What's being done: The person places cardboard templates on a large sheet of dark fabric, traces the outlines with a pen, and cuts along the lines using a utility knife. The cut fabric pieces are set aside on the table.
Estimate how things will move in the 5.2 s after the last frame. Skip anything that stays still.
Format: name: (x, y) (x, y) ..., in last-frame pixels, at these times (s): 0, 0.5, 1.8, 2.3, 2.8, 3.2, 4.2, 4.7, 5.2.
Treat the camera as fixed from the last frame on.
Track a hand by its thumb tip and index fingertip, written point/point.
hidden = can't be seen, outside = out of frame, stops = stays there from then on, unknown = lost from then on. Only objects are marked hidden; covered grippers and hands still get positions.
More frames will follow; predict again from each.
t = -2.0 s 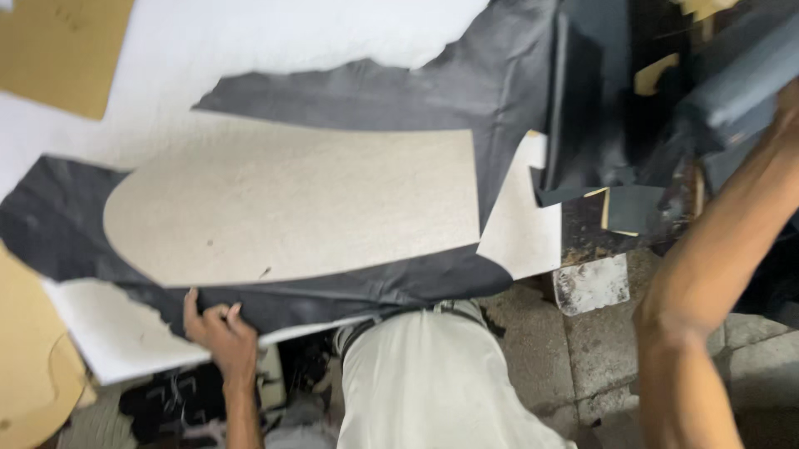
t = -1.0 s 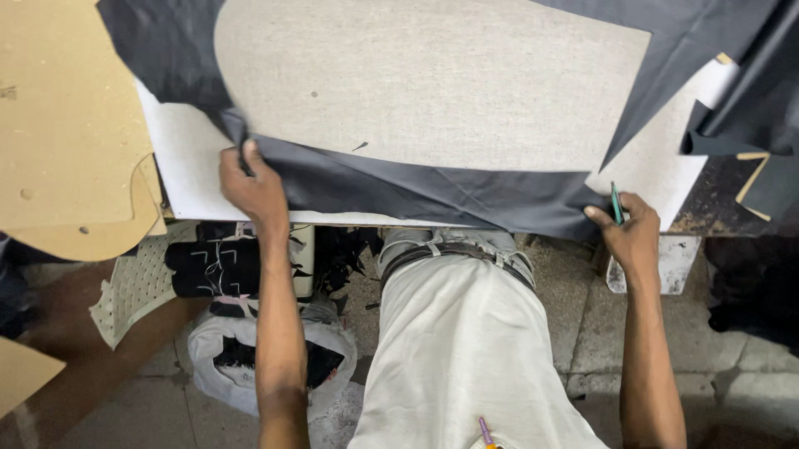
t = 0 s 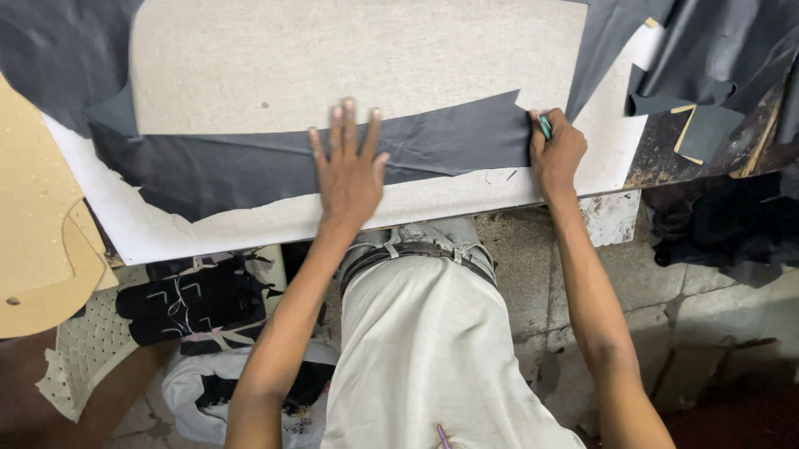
teal utility knife: (544, 126) (529, 128) (669, 106) outside outside (777, 101) hidden hidden hidden
long black leather strip: (281, 168) (286, 161) (265, 164) stops
large dark leather sheet: (687, 37) (687, 37) (676, 0) outside outside stops
left hand: (383, 154)/(367, 112) (388, 211)/(399, 186) unknown
right hand: (537, 114)/(544, 129) (521, 115)/(532, 137) (648, 83)/(664, 94) outside outside (755, 92)/(760, 82) (707, 100)/(718, 89) unknown

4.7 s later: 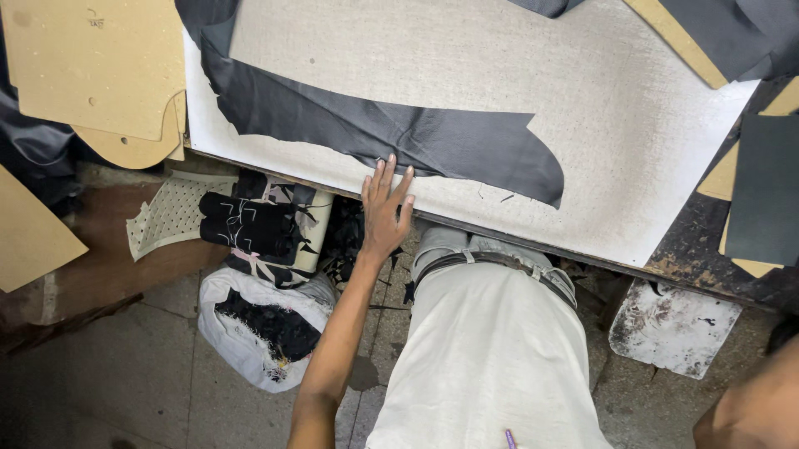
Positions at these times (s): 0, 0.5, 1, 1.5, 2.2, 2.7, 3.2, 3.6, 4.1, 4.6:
teal utility knife: hidden hidden (593, 184) (571, 228) (573, 236) (569, 236) (579, 240) (583, 240) (537, 155) (543, 180)
cardboard template marked F/2 L: hidden (711, 132) (458, 139) (469, 143) (473, 146) (473, 149) (469, 146) (467, 146) (460, 147) (460, 147)
left hand: (410, 197)/(412, 169) (411, 200)/(419, 175) (400, 170)/(399, 147) (399, 173)/(403, 125) (390, 169)/(398, 124) (393, 173)/(402, 127) (397, 170)/(407, 126) (397, 170)/(410, 126) (469, 227)/(495, 180) (486, 227)/(512, 180)

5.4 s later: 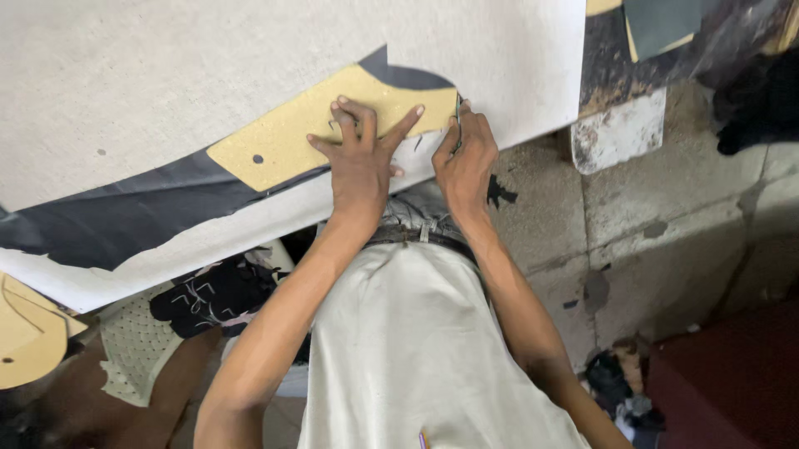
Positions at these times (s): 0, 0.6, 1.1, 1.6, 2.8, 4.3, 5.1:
teal utility knife: (458, 125) (412, 189) (364, 196) (313, 203) hidden hidden (491, 90)
left hand: (399, 173)/(421, 103) (276, 123)/(332, 89) (293, 119)/(311, 77) unknown
right hand: (457, 129)/(462, 107) (420, 204)/(411, 183) (252, 165)/(232, 148) (331, 219)/(312, 197) (316, 178)/(281, 165) (348, 177)/(314, 158) (489, 94)/(491, 89)

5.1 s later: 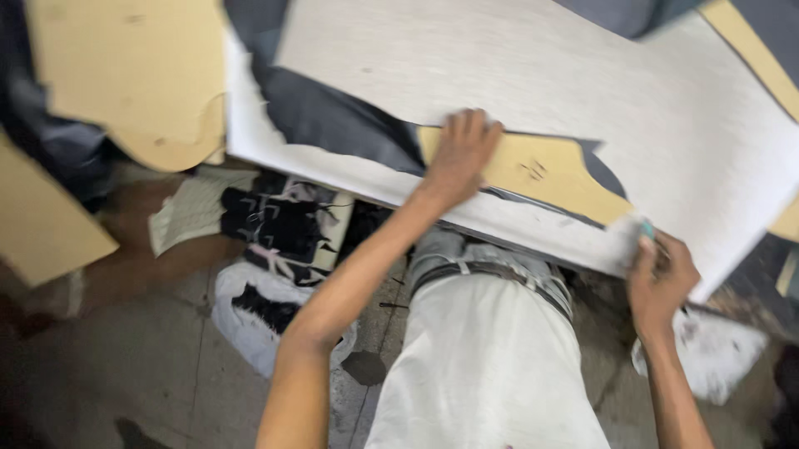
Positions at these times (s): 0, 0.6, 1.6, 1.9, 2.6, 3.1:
teal utility knife: (648, 234) (658, 213) outside outside (701, 264) (676, 231)
long black leather strip: (356, 127) (356, 127) (373, 124) (367, 120) stops
cardboard template marked F/2 L: (527, 168) outside hidden hidden hidden hidden
black shaped leather panel: hidden (538, 159) (638, 203) (638, 203) (638, 203) hidden
grey-green shaped leather panel: hidden hidden outside outside (614, 234) (610, 210)
left hand: (477, 176)/(498, 124) (152, 68)/(117, 55) (479, 197)/(487, 167) (539, 216)/(551, 189) (548, 226)/(557, 216) (567, 201)/(561, 173)
right hand: (646, 235)/(648, 234) (612, 203)/(632, 211) outside outside (675, 263)/(682, 262) (656, 237)/(676, 229)

